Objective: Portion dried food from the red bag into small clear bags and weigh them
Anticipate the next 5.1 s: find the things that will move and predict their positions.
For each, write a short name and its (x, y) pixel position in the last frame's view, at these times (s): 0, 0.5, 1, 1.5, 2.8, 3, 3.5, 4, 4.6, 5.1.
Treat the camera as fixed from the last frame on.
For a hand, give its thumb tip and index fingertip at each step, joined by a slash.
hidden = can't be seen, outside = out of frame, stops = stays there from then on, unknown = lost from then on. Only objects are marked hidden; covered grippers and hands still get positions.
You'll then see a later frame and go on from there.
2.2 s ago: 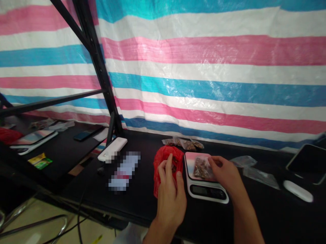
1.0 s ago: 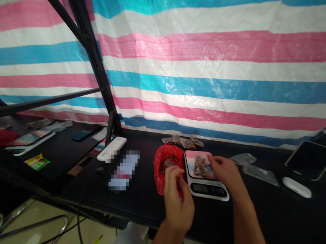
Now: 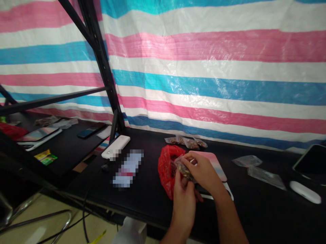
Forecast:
small clear zip bag of dried food: (183, 169) (182, 169) (193, 169) (205, 164) (186, 165) (182, 165) (184, 165) (184, 165) (199, 157) (211, 147)
left hand: (194, 176)/(181, 164) (198, 177)/(182, 164) (193, 183)/(185, 159) (191, 181)/(186, 158) (188, 164)/(185, 156) (186, 160)/(187, 158) (182, 158)/(185, 159) (183, 158)/(183, 158) (178, 158)/(178, 151) (168, 160)/(168, 150)
right hand: (182, 158)/(180, 161) (182, 163)/(179, 165) (199, 162)/(199, 165) (216, 159)/(217, 167) (198, 161)/(195, 161) (191, 159)/(188, 161) (189, 156)/(187, 162) (185, 156)/(183, 159) (206, 149)/(206, 150) (227, 152)/(224, 148)

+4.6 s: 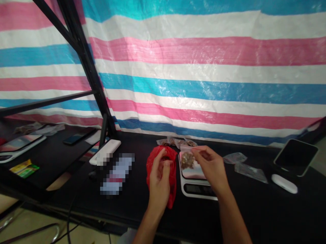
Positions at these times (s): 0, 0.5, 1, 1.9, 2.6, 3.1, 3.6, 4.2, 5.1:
small clear zip bag of dried food: (187, 158) (201, 147) stops
small clear zip bag: (235, 158) (235, 158) (233, 155) (171, 167) (145, 174) (149, 170) (158, 172) (156, 187) (131, 167)
small clear plastic scoop cup: hidden hidden hidden hidden (164, 163) (160, 161) (162, 163) (166, 157) (165, 162)
left hand: (166, 160)/(166, 152) (156, 163)/(157, 152) (160, 164)/(160, 157) (171, 173)/(167, 154) (150, 176)/(144, 164) (152, 171)/(153, 165) (160, 171)/(159, 162) (160, 180)/(159, 184) (142, 171)/(139, 167)
right hand: (193, 150)/(194, 151) (214, 151)/(212, 147) (226, 162)/(224, 163) (173, 168)/(169, 172) (162, 165)/(160, 160) (163, 167)/(155, 158) (168, 165)/(154, 157) (166, 159)/(163, 153) (170, 167)/(161, 161)

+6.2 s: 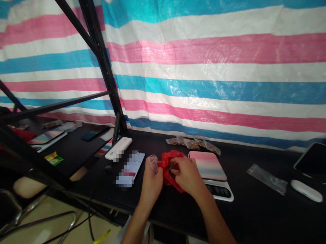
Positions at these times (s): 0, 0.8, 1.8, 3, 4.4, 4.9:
small clear zip bag: (153, 163) (160, 168) (153, 173) (152, 163) (155, 167) (152, 167)
small clear plastic scoop cup: (174, 169) (168, 164) (174, 163) (170, 160) (177, 169) (175, 166)
left hand: (160, 167)/(158, 161) (161, 170)/(162, 161) (158, 168)/(154, 167) (157, 161)/(155, 158) (161, 172)/(158, 164) (160, 169)/(156, 165)
right hand: (174, 170)/(168, 165) (172, 168)/(160, 160) (180, 165)/(171, 159) (177, 162)/(171, 156) (182, 172)/(173, 165) (179, 171)/(170, 164)

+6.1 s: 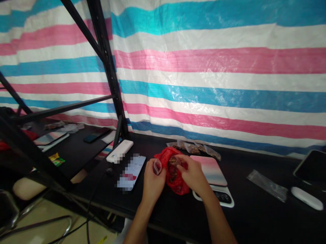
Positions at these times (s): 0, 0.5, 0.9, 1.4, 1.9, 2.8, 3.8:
small clear zip bag: (157, 167) (161, 171) (152, 171) (161, 177) (158, 173) (158, 171) (159, 170)
small clear plastic scoop cup: (174, 161) (164, 167) (178, 164) (175, 175) (176, 169) (175, 165) (172, 160)
left hand: (163, 167)/(161, 166) (165, 169)/(165, 165) (156, 165)/(153, 165) (165, 179)/(162, 175) (167, 171)/(161, 171) (163, 171)/(161, 168) (165, 168)/(162, 167)
right hand: (179, 166)/(173, 158) (171, 169)/(156, 162) (184, 168)/(173, 159) (185, 180)/(170, 174) (180, 172)/(172, 167) (179, 166)/(171, 159) (178, 165)/(174, 159)

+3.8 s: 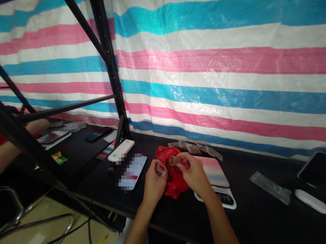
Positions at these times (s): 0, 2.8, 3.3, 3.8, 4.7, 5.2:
small clear zip bag: (160, 170) (157, 167) (156, 167) (161, 170) (205, 165) (210, 169)
small clear plastic scoop cup: (173, 161) (176, 170) stops
left hand: (166, 168)/(164, 167) (165, 164)/(159, 162) (164, 164)/(159, 163) (168, 165)/(165, 161) (186, 177)/(182, 164) (186, 181)/(189, 175)

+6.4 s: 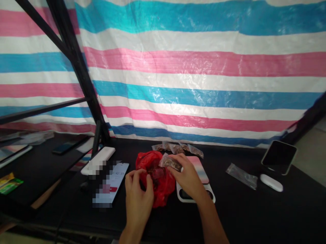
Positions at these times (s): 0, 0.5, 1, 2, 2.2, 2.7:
small clear zip bag: (171, 163) (160, 164) (162, 163) (191, 167) stops
left hand: (148, 175)/(147, 172) (143, 175)/(144, 173) (143, 176)/(146, 175) (153, 179)/(155, 179) (152, 180)/(154, 181) (155, 180)/(158, 180)
right hand: (171, 166)/(167, 157) (164, 167)/(157, 152) (163, 163)/(161, 151) (205, 159)/(202, 154) (198, 160)/(195, 156) (187, 167)/(187, 157)

